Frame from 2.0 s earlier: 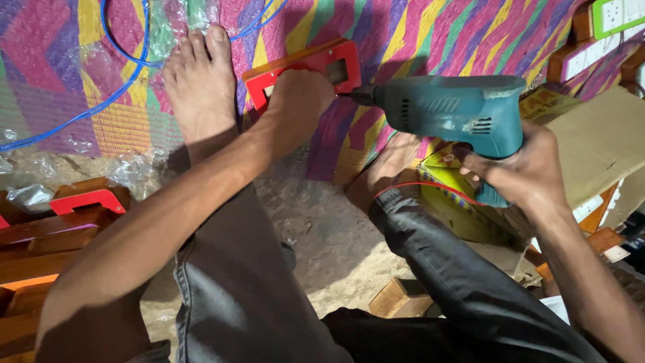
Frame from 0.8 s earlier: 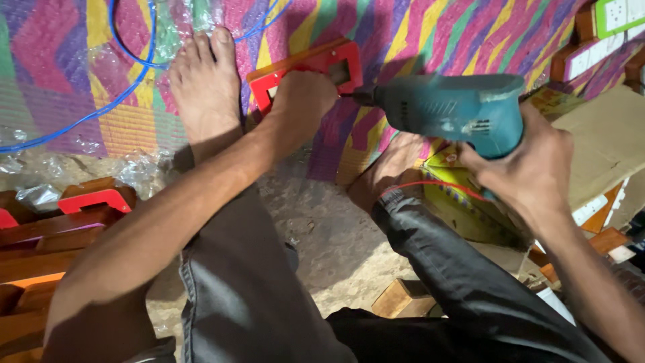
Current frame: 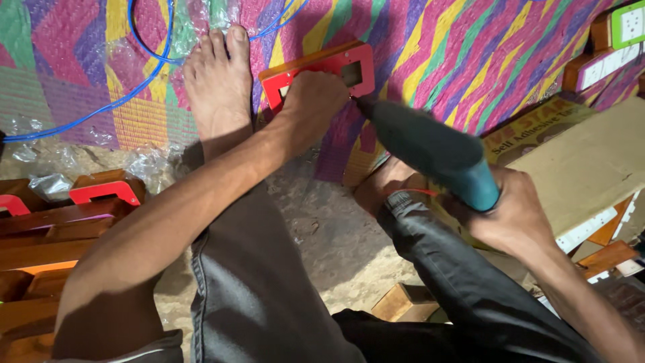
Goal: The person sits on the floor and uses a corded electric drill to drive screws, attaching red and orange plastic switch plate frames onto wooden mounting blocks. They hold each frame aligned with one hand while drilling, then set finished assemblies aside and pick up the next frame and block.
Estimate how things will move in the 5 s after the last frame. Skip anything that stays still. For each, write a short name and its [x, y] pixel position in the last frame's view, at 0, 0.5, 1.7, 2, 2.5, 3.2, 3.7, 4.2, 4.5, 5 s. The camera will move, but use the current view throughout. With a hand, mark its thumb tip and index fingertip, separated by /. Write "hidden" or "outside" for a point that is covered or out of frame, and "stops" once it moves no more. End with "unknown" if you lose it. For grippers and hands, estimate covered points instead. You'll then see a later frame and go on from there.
teal corded electric drill: [433, 149] [441, 140] [417, 160] [411, 172] [432, 150] [426, 154] [413, 169] [420, 162] [419, 163] [456, 137]
left hand: [320, 106]/[326, 105] [320, 113]/[328, 109] [319, 116]/[326, 106] [318, 114]/[324, 107] [315, 117]/[324, 110] [319, 119]/[313, 118] [319, 113]/[323, 112] [320, 114]/[326, 114] [326, 107]/[329, 108] [313, 109]/[321, 100]
right hand: [444, 204]/[463, 207] [449, 205]/[450, 189] [454, 222]/[450, 190] [451, 233]/[449, 195] [451, 212]/[441, 193] [458, 215]/[449, 188] [449, 225]/[450, 194] [445, 213]/[447, 197] [446, 217]/[448, 205] [468, 200]/[462, 180]

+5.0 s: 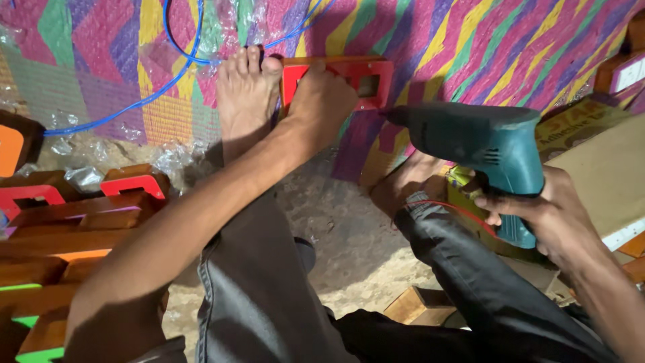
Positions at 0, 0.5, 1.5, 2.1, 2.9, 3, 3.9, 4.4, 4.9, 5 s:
teal corded electric drill: [479, 139] [503, 126] [493, 130] [485, 128] [476, 126] [478, 125] [473, 125] [492, 122] [518, 141] [559, 143]
left hand: [332, 108]/[341, 100] [337, 75]/[341, 63] [347, 107]/[354, 90] [348, 80]/[345, 76] [354, 80]/[353, 78] [355, 79]/[355, 78] [361, 79]/[361, 78] [357, 80]/[357, 74] [358, 87]/[359, 65] [357, 85]/[360, 69]
right hand: [490, 204]/[484, 183] [512, 204]/[507, 174] [506, 212]/[497, 179] [498, 208]/[490, 177] [494, 209]/[483, 174] [495, 208]/[485, 173] [490, 200]/[487, 182] [512, 199]/[502, 168] [532, 227]/[522, 191] [551, 225]/[540, 193]

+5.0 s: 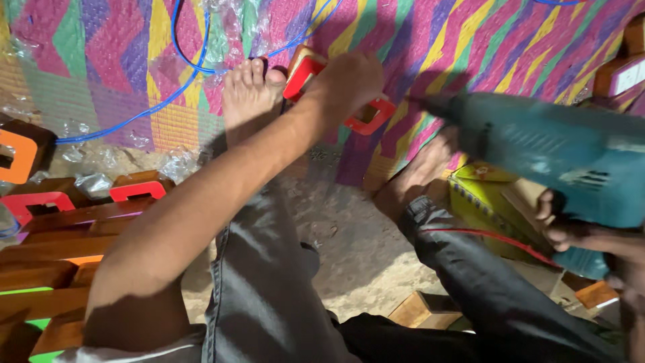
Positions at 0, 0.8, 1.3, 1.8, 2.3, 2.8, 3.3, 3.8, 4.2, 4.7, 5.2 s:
teal corded electric drill: [559, 146] [509, 148] [502, 122] [496, 131] [498, 125] [496, 124] [496, 126] [495, 126] [496, 126] [496, 126] [491, 121]
red plastic switch plate frame: [339, 94] [348, 80] [353, 80] [354, 79] stops
wooden mounting block: [340, 84] [340, 70] [345, 73] stops
left hand: [358, 91]/[361, 76] [349, 85]/[338, 87] [351, 76]/[354, 78] [354, 76]/[355, 81] [355, 75]/[358, 78] [357, 75]/[360, 79] [359, 74]/[361, 78] [360, 74]/[360, 78] [360, 75]/[362, 77] [361, 74]/[363, 75] [360, 75]/[368, 77]
right hand: [554, 227]/[542, 196] [517, 235]/[511, 204] [493, 198]/[490, 169] [486, 201]/[484, 176] [486, 197]/[485, 173] [484, 195]/[483, 170] [488, 197]/[482, 169] [486, 197]/[482, 171] [489, 195]/[484, 169] [485, 195]/[483, 169] [482, 195]/[484, 174]

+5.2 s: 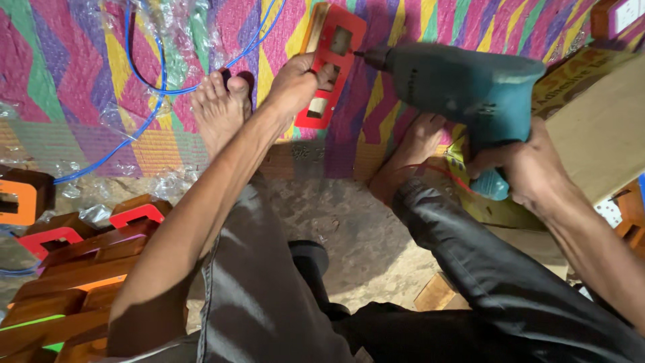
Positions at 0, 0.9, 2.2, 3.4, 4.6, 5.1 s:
teal corded electric drill: [469, 89] [457, 94] [461, 135] [462, 133] [464, 120] [459, 117]
wooden mounting block: [319, 64] [320, 62] [322, 78] [321, 73] [318, 65] [321, 65]
left hand: [332, 66]/[342, 66] [347, 80]/[334, 64] [331, 85]/[321, 70] [331, 86]/[321, 70] [322, 86]/[324, 63] [320, 87]/[329, 65]
right hand: [471, 167]/[472, 145] [465, 144]/[462, 140] [457, 201]/[454, 172] [460, 201]/[455, 169] [470, 186]/[458, 157] [469, 190]/[455, 161]

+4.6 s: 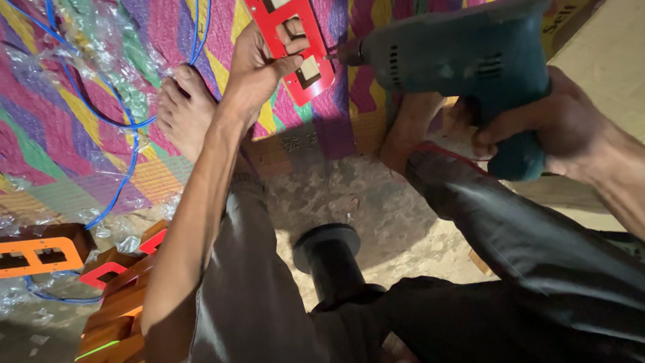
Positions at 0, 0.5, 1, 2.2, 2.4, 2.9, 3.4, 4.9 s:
teal corded electric drill: [466, 58] [459, 56] [479, 45] [470, 64] [471, 64] [471, 63] [471, 60] [486, 27]
red plastic switch plate frame: [290, 36] [298, 36] [295, 30] [305, 25] [303, 25] [304, 26] [305, 25] [326, 59]
wooden mounting block: [285, 41] [290, 40] [286, 34] [294, 26] [293, 27] [294, 28] [294, 26] [313, 43]
left hand: [298, 63]/[290, 38] [297, 63]/[298, 36] [293, 56]/[296, 28] [330, 106]/[321, 48] [336, 117]/[317, 44] [340, 120]/[316, 44] [338, 107]/[314, 52] [325, 81]/[321, 76]
right hand: [486, 139]/[467, 106] [486, 144]/[465, 110] [500, 142]/[483, 106] [496, 150]/[470, 113] [494, 149]/[470, 113] [492, 150]/[471, 118] [495, 147]/[479, 120] [510, 120]/[486, 89]

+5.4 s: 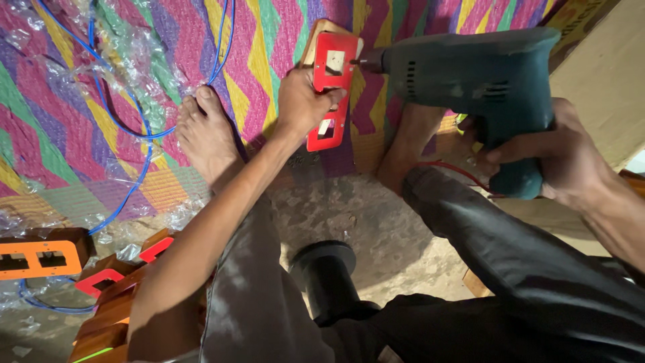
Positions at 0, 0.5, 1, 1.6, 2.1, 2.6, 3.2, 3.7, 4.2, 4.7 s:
teal corded electric drill: [476, 74] [476, 88] [483, 88] [481, 90] [470, 88] [474, 78] [480, 78] [497, 51] [469, 66] [465, 66]
red plastic switch plate frame: [332, 92] [329, 91] [327, 90] [328, 89] [330, 91] [334, 99] [332, 95] [304, 62] [281, 17] [265, 19]
left hand: [342, 91]/[338, 86] [339, 90]/[336, 79] [335, 89]/[336, 79] [336, 90]/[338, 76] [340, 90]/[341, 76] [344, 101]/[340, 86] [337, 97]/[343, 90] [308, 64]/[316, 45] [297, 35]/outside [319, 52]/outside
right hand: [500, 156]/[474, 124] [502, 165]/[477, 138] [503, 170]/[481, 136] [503, 169]/[479, 134] [494, 174]/[485, 146] [508, 155]/[476, 112] [514, 160]/[495, 132] [512, 115]/[506, 106] [483, 127]/[484, 119] [482, 129]/[485, 119]

